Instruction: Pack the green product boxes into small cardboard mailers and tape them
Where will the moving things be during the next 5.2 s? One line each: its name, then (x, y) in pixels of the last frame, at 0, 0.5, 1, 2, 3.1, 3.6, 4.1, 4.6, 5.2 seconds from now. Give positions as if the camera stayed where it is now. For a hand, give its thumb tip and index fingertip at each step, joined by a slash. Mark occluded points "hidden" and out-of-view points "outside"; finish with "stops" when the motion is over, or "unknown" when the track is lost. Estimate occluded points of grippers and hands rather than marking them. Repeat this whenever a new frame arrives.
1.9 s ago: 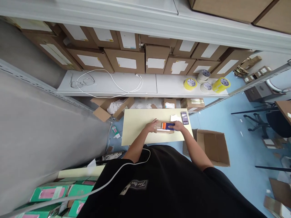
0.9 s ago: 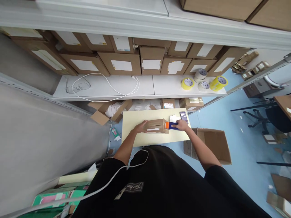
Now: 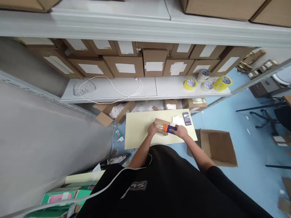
small cardboard mailer box: (161, 127) (152, 124) (151, 127) (151, 124) (151, 123) (149, 124) (151, 123) (157, 122) (157, 123)
orange and blue tape dispenser: (170, 129) (164, 128) (152, 125) (161, 124) (161, 127) (174, 129) stops
left hand: (156, 122)/(156, 123) (144, 119)/(146, 122) (144, 122)/(144, 121) (142, 119)/(140, 119) (146, 121)/(144, 118) (146, 121)/(144, 118) (148, 121)/(144, 116) (156, 131)/(153, 125) (172, 122)/(172, 117)
right hand: (170, 130)/(175, 130) (165, 128)/(168, 130) (153, 124)/(155, 123) (162, 124)/(166, 124) (161, 128)/(163, 126) (174, 134)/(174, 130) (160, 123)/(157, 121) (164, 134)/(163, 128) (180, 123)/(181, 123)

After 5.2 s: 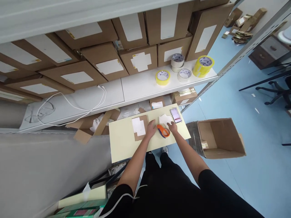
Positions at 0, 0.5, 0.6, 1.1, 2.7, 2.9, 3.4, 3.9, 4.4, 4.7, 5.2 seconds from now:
white shipping label: (165, 120) (166, 120) (165, 120) (165, 121) (140, 124) (143, 125) (142, 123) (149, 130) (147, 134) (140, 134) (130, 124)
left hand: (156, 126)/(156, 120) (158, 126)/(158, 122) (157, 126)/(157, 122) (164, 126)/(164, 119) (137, 129)/(135, 129) (144, 131)/(142, 130) (148, 130)/(147, 128) (151, 133)/(147, 129) (146, 135)/(148, 132) (137, 133)/(138, 133) (89, 137)/(96, 136)
right hand: (167, 123)/(169, 122) (170, 123)/(170, 125) (170, 123)/(170, 125) (169, 123)/(171, 126) (159, 126)/(157, 118) (153, 131)/(151, 127) (153, 132)/(153, 132) (152, 135)/(152, 135) (151, 135)/(151, 135) (143, 135)/(145, 134) (133, 123)/(136, 122)

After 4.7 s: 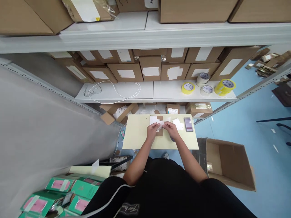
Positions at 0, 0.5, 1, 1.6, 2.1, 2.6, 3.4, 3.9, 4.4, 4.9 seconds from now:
small cardboard mailer box: (156, 125) (156, 125) (156, 125) (156, 125) (156, 125) (156, 125) (156, 125) (149, 124) (159, 121) (192, 132)
white shipping label: (161, 125) (151, 116) (115, 113) (133, 118) (152, 126) (159, 128) (158, 127) (141, 124) hidden hidden
white label backing paper: hidden (128, 114) (98, 118) hidden hidden hidden hidden hidden hidden hidden
left hand: (159, 123)/(158, 125) (122, 116)/(125, 117) (95, 123)/(100, 123) (134, 130)/(134, 126) (151, 130)/(149, 130) (156, 132)/(155, 131) (158, 132)/(159, 126) (146, 131)/(142, 125) (150, 128)/(149, 120) unknown
right hand: (163, 126)/(164, 126) (154, 116)/(157, 116) (116, 111)/(120, 111) (134, 122)/(136, 127) (154, 130)/(156, 132) (161, 132)/(164, 130) (160, 132)/(161, 132) (152, 130)/(153, 129) (155, 129)/(157, 126) (198, 144)/(200, 141)

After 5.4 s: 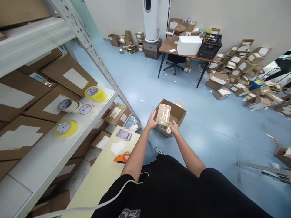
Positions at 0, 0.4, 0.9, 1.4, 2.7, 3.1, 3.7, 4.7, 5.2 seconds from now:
small cardboard mailer box: (163, 114) (160, 120) (160, 120) (160, 120) (160, 120) (160, 120) (160, 120) (160, 120) hidden
orange and blue tape dispenser: (122, 158) (122, 158) (122, 158) (122, 158) hidden (108, 171) outside (61, 182) (49, 167)
left hand: (158, 122)/(156, 110) (158, 119)/(156, 109) (135, 130)/(132, 122) (86, 181)/(81, 176) (110, 192)/(108, 188) (85, 200)/(86, 193) outside outside outside
right hand: (169, 122)/(170, 120) (174, 118)/(176, 115) (143, 123)/(144, 118) (95, 169)/(95, 161) unknown

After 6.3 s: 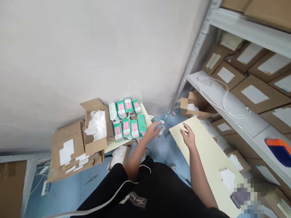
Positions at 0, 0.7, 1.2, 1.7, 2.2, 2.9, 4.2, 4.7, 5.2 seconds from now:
green and pink product box: (129, 105) (129, 105) (129, 105) (128, 104) (133, 104) (170, 115) (202, 144) (202, 142) (202, 139)
left hand: (160, 128)/(162, 123) (121, 118)/(122, 115) (130, 113)/(128, 112) (129, 112)/(129, 110) (131, 113)/(130, 108) (166, 123)/(165, 118) (195, 150)/(199, 147) (203, 141)/(202, 138) (200, 141)/(205, 137)
right hand: (181, 129)/(182, 123) (131, 111)/(131, 105) (133, 110)/(135, 107) (130, 108)/(130, 106) (134, 112)/(136, 106) (170, 125)/(173, 118) (200, 148)/(199, 148) (205, 142)/(205, 142) (207, 141)/(204, 143)

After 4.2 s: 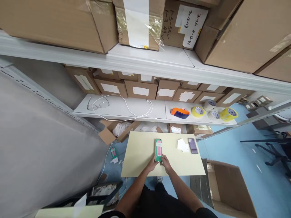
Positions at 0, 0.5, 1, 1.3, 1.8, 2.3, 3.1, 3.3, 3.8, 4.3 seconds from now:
green and pink product box: (158, 150) (156, 153) (154, 150) (154, 149) (153, 149) (153, 151) (155, 149) (156, 150) (162, 158) (174, 172)
light green tumbler: hidden hidden (153, 150) (153, 149) (153, 148) (154, 148) (160, 143) (162, 145) (165, 148) (177, 151)
left hand: (159, 162)/(159, 154) (156, 151)/(153, 146) (155, 154)/(154, 145) (154, 154)/(154, 142) (153, 155)/(154, 144) (153, 156)/(154, 144) (154, 155)/(154, 144) (155, 156)/(153, 142) (167, 158)/(161, 142) (184, 153)/(175, 141)
right hand: (160, 157)/(160, 155) (157, 150)/(157, 148) (158, 147)/(158, 149) (159, 148)/(161, 146) (152, 151)/(153, 149) (151, 150)/(153, 147) (161, 145)/(166, 139) (165, 145)/(168, 138) (165, 148)/(167, 143) (181, 169)/(178, 139)

